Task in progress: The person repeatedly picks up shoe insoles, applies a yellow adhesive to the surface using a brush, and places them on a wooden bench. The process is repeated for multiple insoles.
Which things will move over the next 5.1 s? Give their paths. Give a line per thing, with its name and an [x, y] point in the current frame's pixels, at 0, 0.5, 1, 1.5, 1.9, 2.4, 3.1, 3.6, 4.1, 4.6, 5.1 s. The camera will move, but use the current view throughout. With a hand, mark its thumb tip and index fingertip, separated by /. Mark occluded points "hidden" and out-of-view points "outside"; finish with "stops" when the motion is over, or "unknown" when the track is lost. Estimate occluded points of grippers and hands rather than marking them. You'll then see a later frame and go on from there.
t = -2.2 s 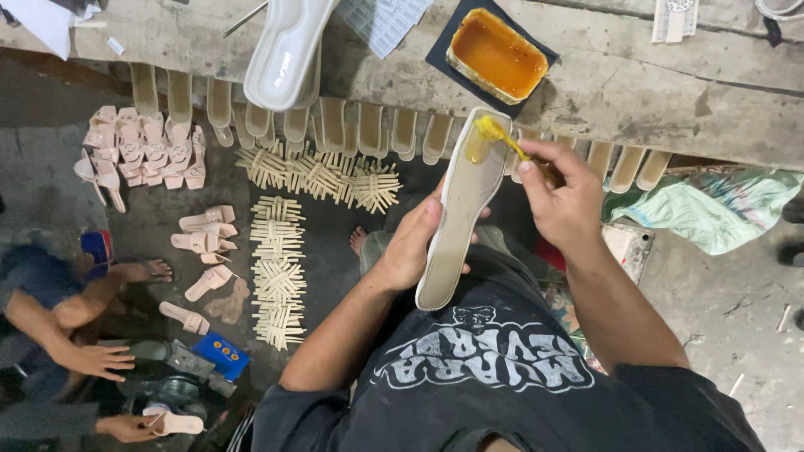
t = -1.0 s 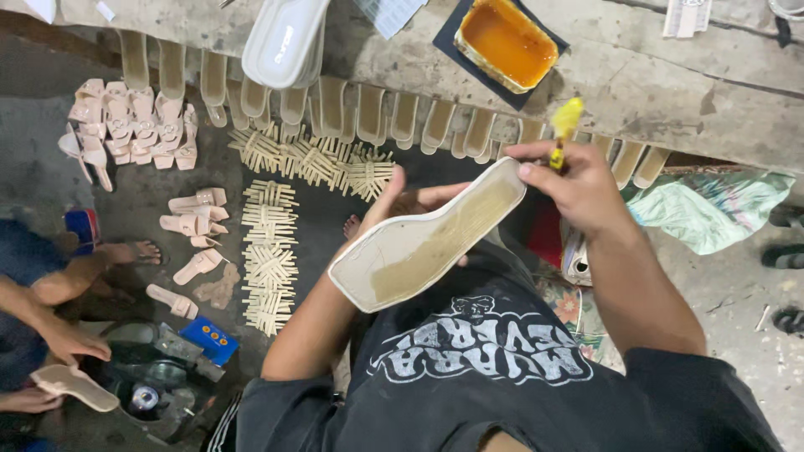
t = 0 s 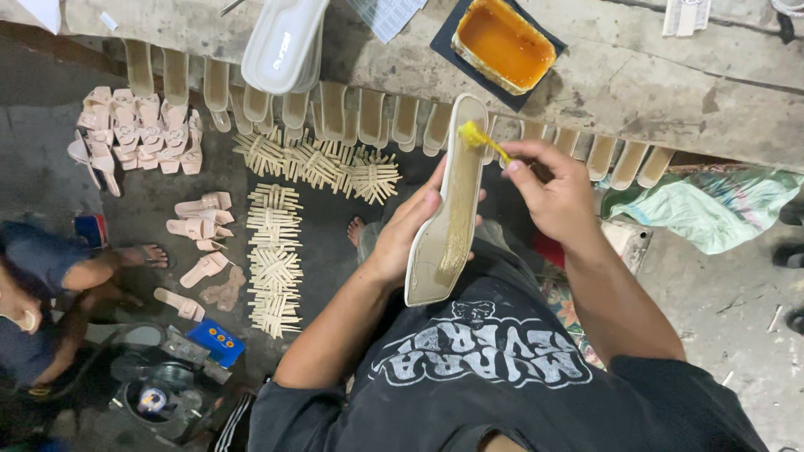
yellow toothbrush: [498, 149] [473, 188] [462, 247] [676, 202] [801, 241] [630, 113] [526, 132] [498, 144] [455, 214] [537, 52] [522, 142]
white-edged beige insole: [452, 201] [428, 183] [408, 167] [542, 178] outside outside outside stops
white-edged beige insole: [284, 41] [284, 41] [284, 41] [284, 41] [284, 41] outside [399, 143] [444, 180] [404, 152] [365, 169] [421, 184]
left hand: [429, 191]/[451, 156] [415, 176]/[427, 134] [389, 156]/[403, 118] [455, 186]/[492, 205] [450, 187]/[472, 188] [331, 8]/outside [373, 144]/[416, 134] [423, 190]/[452, 162] [389, 165]/[416, 132] [424, 187]/[388, 134] [405, 169]/[417, 147]
right hand: [514, 162]/[508, 145] [491, 198]/[481, 181] [487, 240]/[477, 227] [624, 212]/[626, 204] [786, 211]/[781, 208] [634, 130]/[645, 115] [541, 145]/[535, 130] [508, 154]/[506, 139] [476, 215]/[462, 206] [562, 75]/[551, 63] [538, 155]/[532, 140]

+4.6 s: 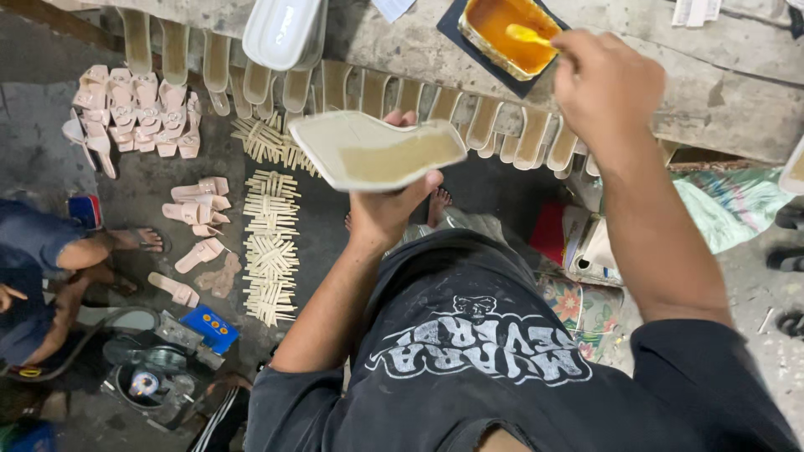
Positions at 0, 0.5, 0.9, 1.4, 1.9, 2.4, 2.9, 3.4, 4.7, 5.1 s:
yellow toothbrush: [548, 43] [530, 133] [501, 122] [474, 190] [569, 187] [716, 201] [748, 196] [541, 54] [497, 173] [482, 221]
white-edged beige insole: [377, 152] [433, 170] [450, 183] [432, 149] [428, 167] [705, 105] [782, 113] [770, 105] stops
white-edged beige insole: [281, 30] [281, 30] [281, 30] [281, 30] [281, 30] [281, 30] [281, 30] outside [462, 160] [427, 127]
left hand: [432, 177]/[397, 122] [413, 158]/[425, 137] [433, 176]/[450, 138] [418, 154]/[417, 108] [405, 147]/[432, 117] [465, 180]/[494, 193] [448, 164]/[452, 144] [313, 6]/outside [436, 164]/[455, 128] [404, 138]/[409, 98]
right hand: [572, 67]/[561, 54] [546, 147]/[540, 131] [512, 140]/[509, 124] [487, 197]/[479, 183] [527, 202]/[526, 182] [672, 193]/[680, 184] [733, 178]/[725, 178] [558, 74]/[553, 57] [512, 180]/[504, 167] [512, 217]/[501, 207]

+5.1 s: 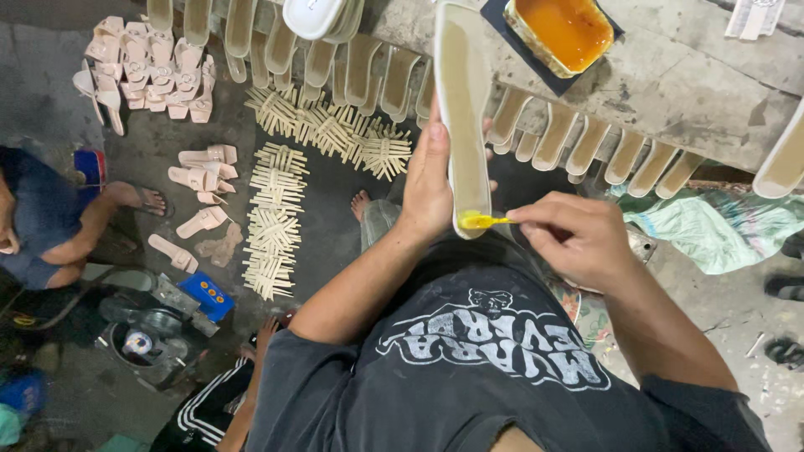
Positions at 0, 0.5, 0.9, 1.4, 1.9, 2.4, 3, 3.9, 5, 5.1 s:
yellow toothbrush: [502, 221] [598, 49] [575, 139] [541, 134] [504, 189] [570, 212] [757, 219] [585, 48] [547, 136] [540, 147]
white-edged beige insole: [464, 119] [423, 155] [476, 161] [496, 173] [476, 144] [471, 158] [736, 119] [756, 90] stops
white-edged beige insole: [312, 16] [312, 16] [312, 16] [312, 16] [312, 16] [312, 16] [312, 16] [298, 19] [495, 178] [493, 172]
left hand: [433, 130]/[440, 90] [433, 154]/[435, 117] [455, 155]/[463, 130] [476, 172]/[491, 129] [460, 153]/[462, 100] [452, 144]/[476, 107] [492, 178]/[516, 184] outside [469, 168]/[508, 146] [468, 163]/[508, 147]
right hand: [533, 219]/[523, 209] [630, 83]/[617, 66] [590, 154]/[586, 137] [551, 149]/[549, 133] [516, 198]/[510, 181] [553, 212]/[552, 195] [712, 199]/[719, 192] [603, 66]/[597, 47] [554, 152]/[555, 133] [546, 161]/[547, 142]

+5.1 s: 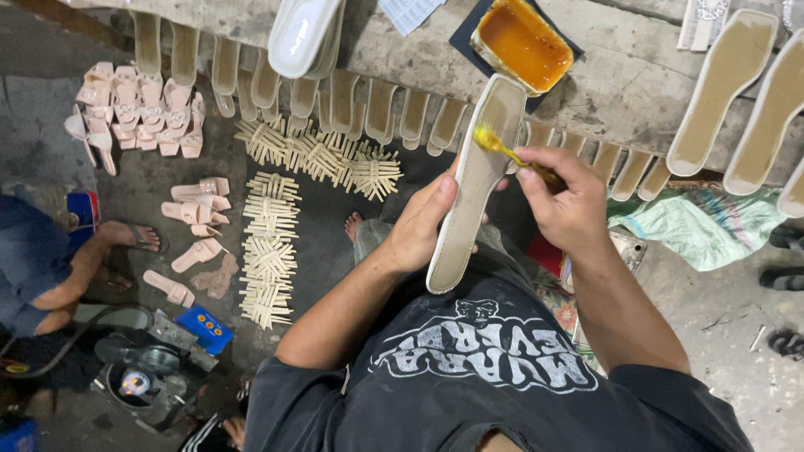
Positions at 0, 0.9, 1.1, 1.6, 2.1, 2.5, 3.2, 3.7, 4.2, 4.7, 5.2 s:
yellow toothbrush: [516, 158] [579, 174] [554, 136] [575, 63] [517, 148] [493, 177] [497, 245] [672, 185] [656, 168] [546, 55] [560, 135]
white-edged beige insole: [474, 183] [406, 166] [434, 227] [432, 184] [471, 199] [455, 180] [423, 162] [583, 91] [659, 83] [667, 75] [667, 75]
white-edged beige insole: [301, 34] [301, 34] [301, 34] [301, 34] [301, 34] [301, 34] [301, 34] [301, 34] [301, 34] outside [453, 127]
left hand: [447, 178]/[486, 159] [410, 200]/[450, 129] [413, 173]/[478, 188] [406, 167]/[446, 156] [450, 186]/[475, 159] [436, 176]/[456, 143] [402, 145]/[446, 132] [454, 175]/[493, 190] [451, 163]/[455, 144] outside [404, 121]/[449, 122]
right hand: [524, 171]/[523, 153] [520, 195]/[517, 172] [532, 167]/[523, 149] [601, 98]/[587, 81] [526, 164]/[524, 145] [507, 188]/[501, 173] [509, 245]/[501, 227] [629, 186]/[629, 174] [620, 168]/[633, 164] [563, 69]/[558, 50] [574, 154]/[571, 135]

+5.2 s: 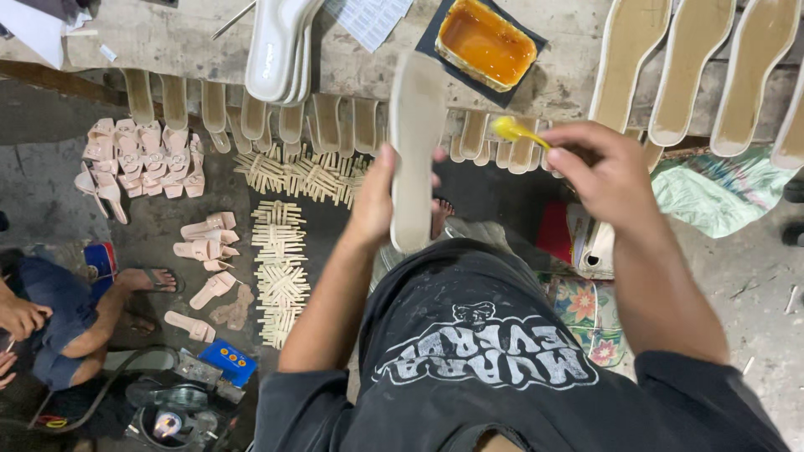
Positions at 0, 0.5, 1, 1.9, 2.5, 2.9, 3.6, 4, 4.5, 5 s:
yellow toothbrush: [538, 139] [519, 145] [466, 217] [550, 121] [494, 156] [471, 208] [591, 158] [640, 174] [606, 181] [582, 158]
tub of amber glue on a dark mat: [486, 45] [486, 45] [486, 45] [486, 45] [486, 45] [486, 45] [486, 45] [486, 45] [524, 54] outside
white-edged beige insole: [416, 151] [467, 204] [430, 169] [411, 183] [450, 200] [433, 173] [453, 235] [596, 86] [574, 66] [574, 66]
left hand: [382, 143]/[429, 137] [438, 203]/[476, 185] [400, 176]/[446, 158] [379, 171]/[403, 166] [432, 199]/[447, 158] [414, 182]/[417, 136] [438, 200]/[486, 196] [498, 139]/[447, 59] [537, 98]/[493, 2] outside
right hand: [554, 156]/[549, 138] [526, 162]/[525, 145] [485, 222]/[472, 211] [568, 133]/[559, 116] [505, 166]/[500, 151] [480, 215]/[474, 200] [553, 182]/[543, 168] [594, 172]/[597, 160] [578, 180]/[587, 170] [562, 164]/[578, 146]

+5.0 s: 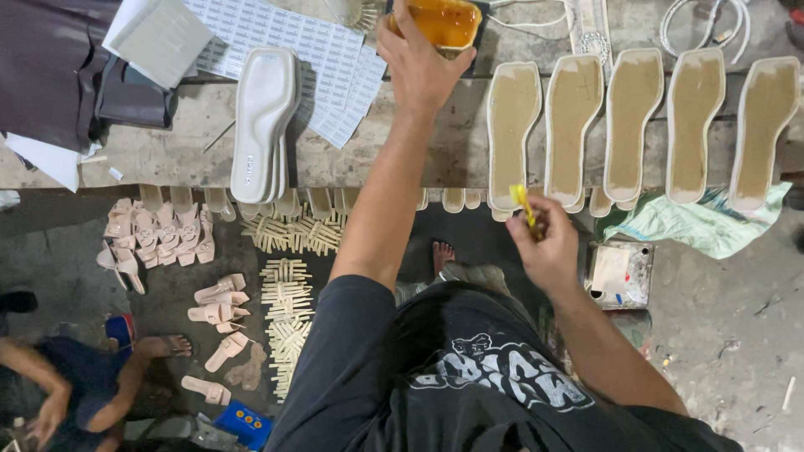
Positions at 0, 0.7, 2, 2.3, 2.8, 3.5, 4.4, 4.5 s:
yellow toothbrush: [528, 211] [479, 3] [431, 226] [422, 255] [473, 242] [448, 196] [432, 292] [521, 203]
white-edged beige insole: [261, 123] [275, 82] [422, 229] [409, 205] [344, 208] [425, 235] [410, 211] [422, 243]
left hand: [469, 50]/outside [276, 106]/[250, 95] [376, 252]/[393, 212] [356, 240]/[365, 197] [334, 263]/[338, 223] [363, 248]/[408, 217] [348, 214]/[412, 207] [363, 227]/[419, 231]
right hand: [510, 219]/[524, 200] [501, 23]/[491, 11] [447, 232]/[434, 221] [437, 258]/[424, 249] [445, 269]/[438, 248] [457, 206]/[455, 191] [451, 285]/[440, 270] [476, 234]/[474, 216]

